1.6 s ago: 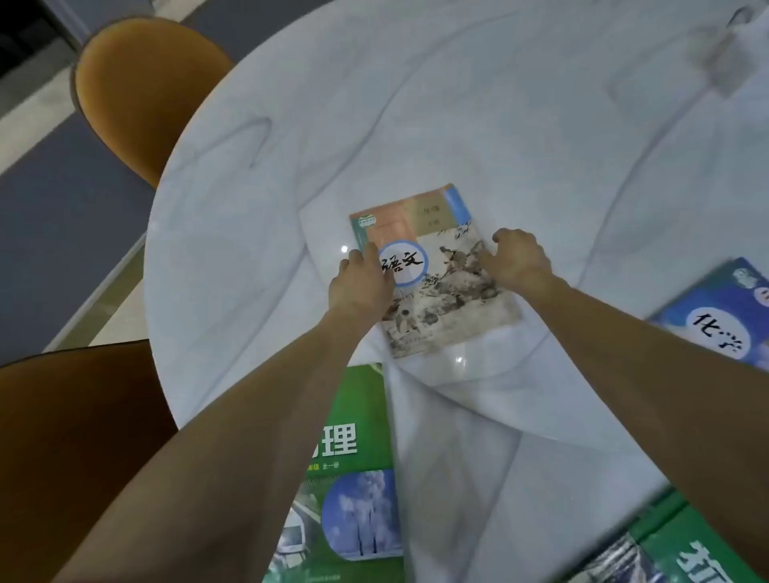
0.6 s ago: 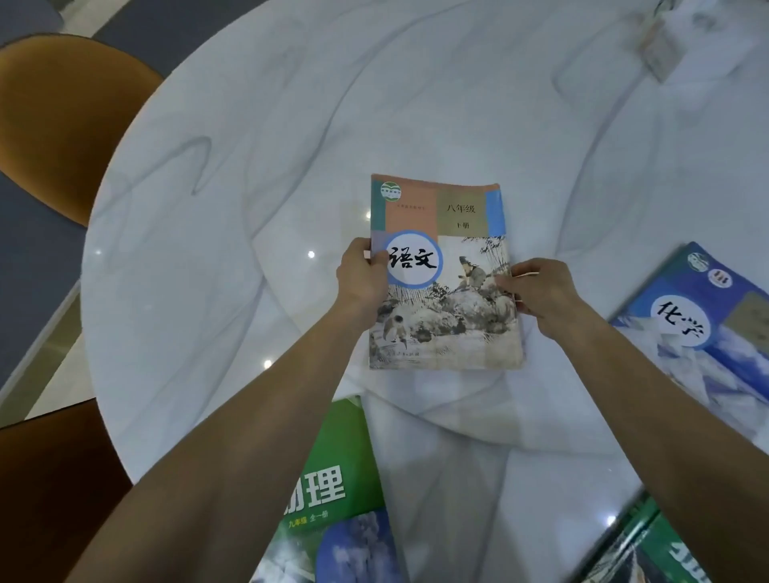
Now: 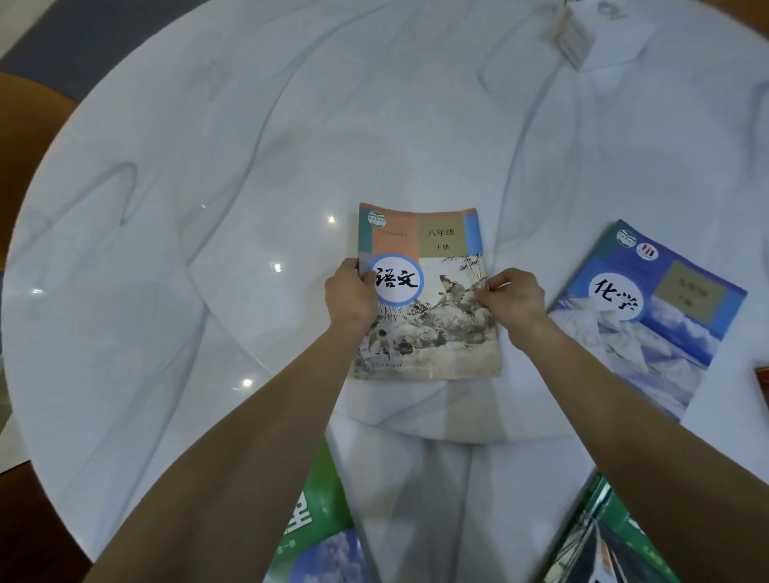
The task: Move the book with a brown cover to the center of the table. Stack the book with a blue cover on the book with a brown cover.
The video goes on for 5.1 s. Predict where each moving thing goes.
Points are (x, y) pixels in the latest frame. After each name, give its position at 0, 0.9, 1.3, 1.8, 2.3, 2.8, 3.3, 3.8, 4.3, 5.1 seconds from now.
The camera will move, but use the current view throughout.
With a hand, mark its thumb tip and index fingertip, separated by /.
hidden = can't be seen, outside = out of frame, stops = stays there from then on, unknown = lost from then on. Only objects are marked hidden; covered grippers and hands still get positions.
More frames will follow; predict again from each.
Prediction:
blue chemistry textbook: (643, 319) (643, 319) (643, 319) (642, 328) (655, 323) (530, 272) (435, 289) (423, 298) (422, 298) (428, 293)
left hand: (365, 272)/(360, 268) (458, 281)/(452, 269) (555, 290)/(548, 275) (587, 301)/(564, 280) (586, 298)/(577, 289) (464, 275)/(458, 265) (377, 298)/(370, 292) (358, 322)/(354, 324) (351, 325)/(347, 328) (218, 476)/(214, 458)
right hand: (478, 291)/(484, 287) (562, 301)/(562, 304) (674, 336)/(676, 329) (703, 368)/(710, 363) (731, 353)/(727, 340) (612, 278)/(609, 261) (498, 286)/(500, 270) (484, 306)/(486, 311) (483, 306)/(491, 298) (342, 461)/(348, 435)

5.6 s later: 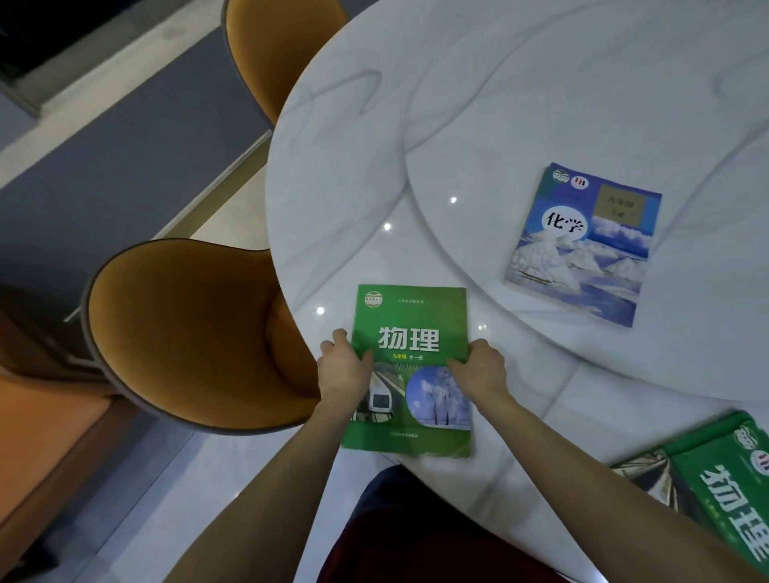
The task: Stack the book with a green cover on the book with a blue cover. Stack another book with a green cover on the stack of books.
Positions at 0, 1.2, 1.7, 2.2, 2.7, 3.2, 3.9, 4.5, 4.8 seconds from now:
green physics textbook: (410, 365) (488, 267) (585, 226) (587, 241) (583, 244) (587, 243) stops
dark green physics textbook with red logo: (711, 499) (711, 499) (711, 499) (711, 499) (711, 499) (711, 499) (711, 499) (711, 499) (708, 529)
left hand: (368, 350)/(345, 338) (438, 229)/(446, 232) (543, 183)/(539, 186) (548, 201)/(544, 202) (539, 216)/(530, 219) (542, 219)/(532, 221) (628, 252)/(619, 245) (702, 462)/(693, 439) (685, 486)/(674, 449)
right hand: (451, 361)/(465, 360) (558, 275)/(573, 265) (657, 234)/(664, 229) (655, 252)/(657, 247) (649, 253)/(646, 252) (649, 255)/(644, 254) (706, 290)/(706, 284) outside outside

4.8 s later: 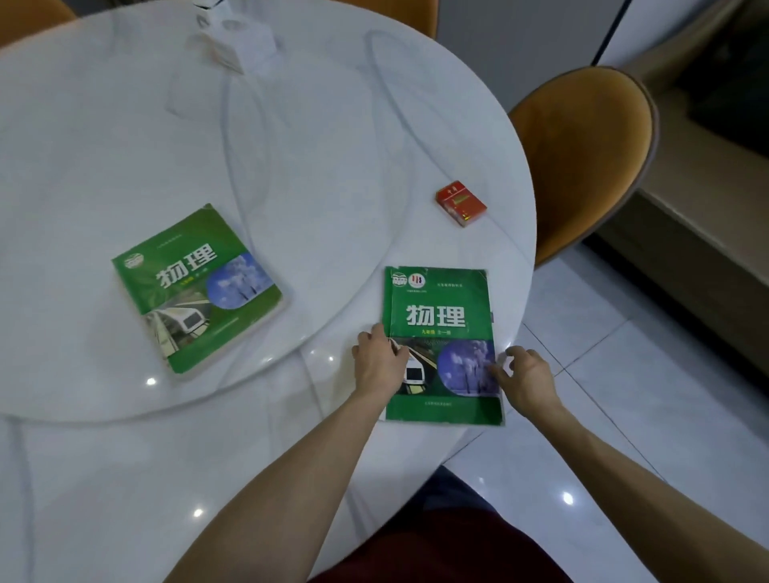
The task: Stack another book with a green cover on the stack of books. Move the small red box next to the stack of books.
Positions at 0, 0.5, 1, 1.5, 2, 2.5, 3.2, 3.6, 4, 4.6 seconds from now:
dark green physics textbook with red logo: (441, 341) (455, 334) (301, 264) (197, 260) (206, 277) (208, 280) (206, 281) (199, 285) stops
left hand: (404, 345)/(384, 331) (398, 339)/(397, 328) (243, 296)/(239, 282) (128, 300)/(128, 291) (140, 312)/(145, 306) (152, 322)/(150, 320) (142, 313)/(143, 314) (198, 229)/(195, 223) (360, 183)/(347, 155) (483, 206)/(452, 167)
right hand: (491, 362)/(507, 355) (503, 357)/(498, 361) (357, 266)/(353, 271) (243, 248)/(249, 254) (251, 262)/(260, 269) (250, 268)/(266, 274) (252, 259)/(264, 260) (301, 205)/(306, 198) (438, 172)/(439, 169) (473, 190)/(480, 183)

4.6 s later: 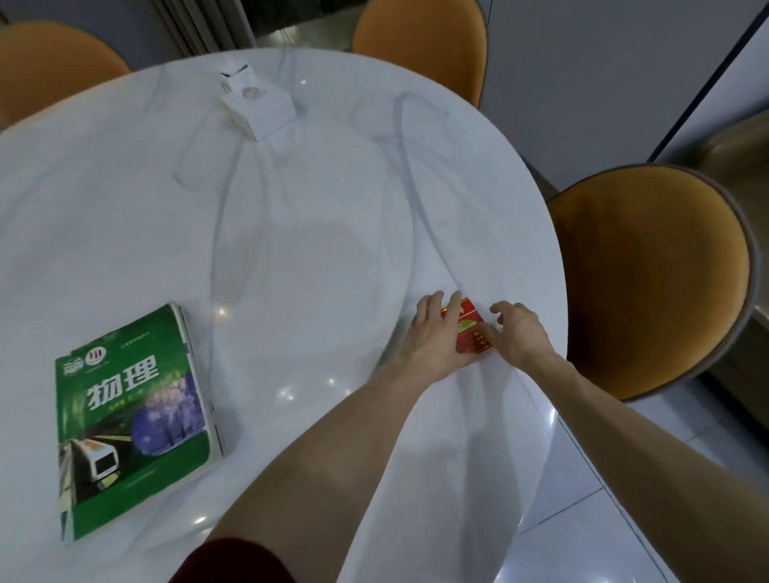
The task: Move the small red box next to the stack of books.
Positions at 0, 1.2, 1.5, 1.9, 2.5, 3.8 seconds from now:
small red box: (469, 327) (288, 326) (128, 408) outside outside outside
left hand: (487, 352)/(456, 291) (295, 366)/(270, 292) (124, 466)/(84, 380) outside outside outside
right hand: (480, 322)/(494, 308) (285, 318)/(296, 315) (105, 416)/(115, 409) outside outside outside

